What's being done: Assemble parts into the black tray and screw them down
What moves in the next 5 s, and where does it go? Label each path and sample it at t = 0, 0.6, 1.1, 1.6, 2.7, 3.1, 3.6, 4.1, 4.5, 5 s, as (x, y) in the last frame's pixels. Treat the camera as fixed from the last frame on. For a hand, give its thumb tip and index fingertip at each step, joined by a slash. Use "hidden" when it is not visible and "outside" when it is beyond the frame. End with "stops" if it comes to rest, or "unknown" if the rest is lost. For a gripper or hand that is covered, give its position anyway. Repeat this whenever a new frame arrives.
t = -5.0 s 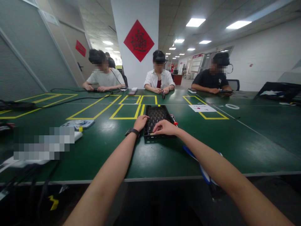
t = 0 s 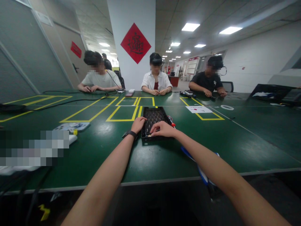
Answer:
right hand: (153, 136)/(151, 133) (152, 136)/(151, 133) (153, 136)/(151, 133) (153, 136)/(151, 133) (153, 136)/(151, 133) (152, 136)/(151, 133) (153, 136)/(152, 134) (156, 122)/(153, 125) (156, 129)/(155, 128) (157, 129)/(157, 129)

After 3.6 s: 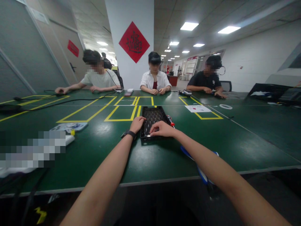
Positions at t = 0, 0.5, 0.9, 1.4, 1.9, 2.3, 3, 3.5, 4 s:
right hand: (152, 136)/(151, 134) (155, 121)/(152, 124) (155, 128)/(154, 127) (156, 128)/(156, 128) (150, 133)/(150, 131) (150, 133)/(148, 133) (150, 134)/(149, 135) (149, 134)/(149, 135) (149, 132)/(149, 132)

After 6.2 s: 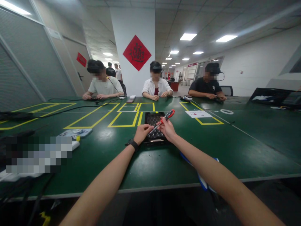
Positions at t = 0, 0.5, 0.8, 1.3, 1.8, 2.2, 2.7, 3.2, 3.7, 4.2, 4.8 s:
left hand: (153, 127)/(152, 130) (155, 129)/(155, 131) (156, 131)/(154, 130) stops

